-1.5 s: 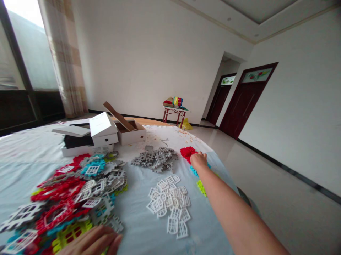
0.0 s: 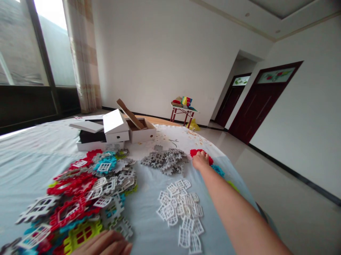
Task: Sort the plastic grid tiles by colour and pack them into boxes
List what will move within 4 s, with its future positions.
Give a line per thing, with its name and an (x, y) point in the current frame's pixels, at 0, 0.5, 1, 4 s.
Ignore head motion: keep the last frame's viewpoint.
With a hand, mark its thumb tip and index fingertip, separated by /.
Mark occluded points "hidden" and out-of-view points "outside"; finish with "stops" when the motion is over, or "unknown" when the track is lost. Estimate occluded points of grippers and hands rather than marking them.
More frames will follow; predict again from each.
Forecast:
grey tile with window: (123, 228) (123, 228) (122, 239) hidden
red grid tile: (201, 154) (202, 161) (202, 161) hidden
right hand: (195, 158)/(194, 160) (179, 170)/(174, 168) outside/(114, 246) (219, 177)/(215, 172)

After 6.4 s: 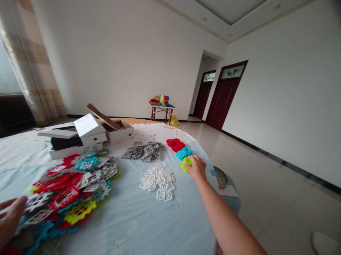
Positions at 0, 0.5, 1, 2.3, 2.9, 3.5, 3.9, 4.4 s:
red tile with cross window: outside outside outside outside (58, 234) (90, 218) stops
white window insert: hidden hidden outside outside outside (76, 231) stops
grey grid tile: outside outside outside (80, 243) (110, 200) (131, 170) (145, 152) hidden
right hand: (187, 163)/(188, 158) (188, 164)/(186, 161) (183, 162)/(181, 160) (92, 244)/(84, 243) (116, 201)/(111, 202) (132, 175)/(130, 177) (142, 150)/(142, 153) (106, 197)/(98, 189)

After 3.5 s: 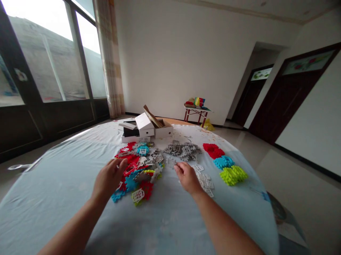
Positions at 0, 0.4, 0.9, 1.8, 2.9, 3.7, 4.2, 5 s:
white window insert: (138, 196) (138, 196) (138, 196) (138, 196) (138, 196) (129, 208) (179, 170) hidden
grey grid tile: (172, 162) (184, 150) hidden hidden hidden hidden hidden hidden
left hand: (127, 164)/(127, 165) (116, 164)/(118, 165) (115, 164)/(118, 164) (113, 164)/(117, 165) (111, 164)/(114, 164) (103, 167)/(109, 166) (105, 166)/(109, 166) (107, 166)/(111, 166)
right hand: (176, 167)/(173, 168) (182, 147)/(182, 150) (156, 179)/(151, 170) (119, 213)/(123, 207) (197, 166)/(194, 158) (128, 222)/(127, 213) (180, 171)/(176, 168) (164, 189)/(159, 184)

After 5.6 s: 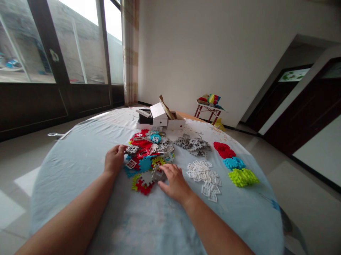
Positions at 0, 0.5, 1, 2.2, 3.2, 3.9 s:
solid grey tile: (147, 178) (147, 178) (147, 178) (147, 179) (181, 143) hidden
grey tile with window: (158, 173) (161, 176) (185, 147) hidden hidden hidden
right hand: (159, 183)/(159, 168) (162, 184)/(163, 171) (185, 150)/(186, 144) (145, 189)/(148, 177) (185, 149)/(186, 143) (160, 169)/(163, 159)

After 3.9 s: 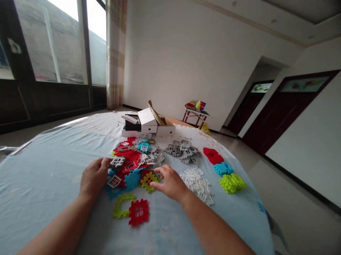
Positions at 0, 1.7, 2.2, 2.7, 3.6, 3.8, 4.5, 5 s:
lime green tile with cross window: (150, 181) (175, 182) (234, 174) (242, 180) hidden hidden hidden hidden
red tile with cross window: (139, 212) (139, 212) (139, 212) (139, 212) (153, 189) (159, 185) (192, 160) (214, 154)
right hand: (151, 185)/(154, 171) (171, 190)/(173, 175) (231, 175)/(234, 172) (216, 170)/(217, 164) (158, 191)/(157, 197) (165, 184)/(164, 189) (189, 166)/(192, 157) (213, 155)/(217, 153)

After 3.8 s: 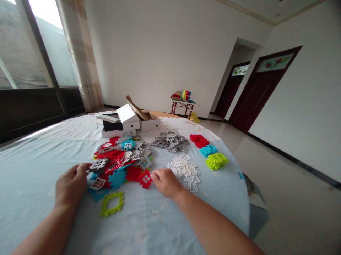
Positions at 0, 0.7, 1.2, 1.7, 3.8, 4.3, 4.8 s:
red tile with cross window: (145, 178) (175, 149) (199, 139) (200, 140) hidden hidden hidden
lime green open frame tile: (112, 203) (112, 203) (112, 203) (112, 203) (187, 149) (223, 151) (222, 156)
right hand: (151, 176)/(152, 180) (174, 155)/(176, 146) (198, 141)/(202, 138) (177, 148)/(176, 144) (185, 156)/(188, 147) (220, 151)/(225, 150) (197, 150)/(197, 146)

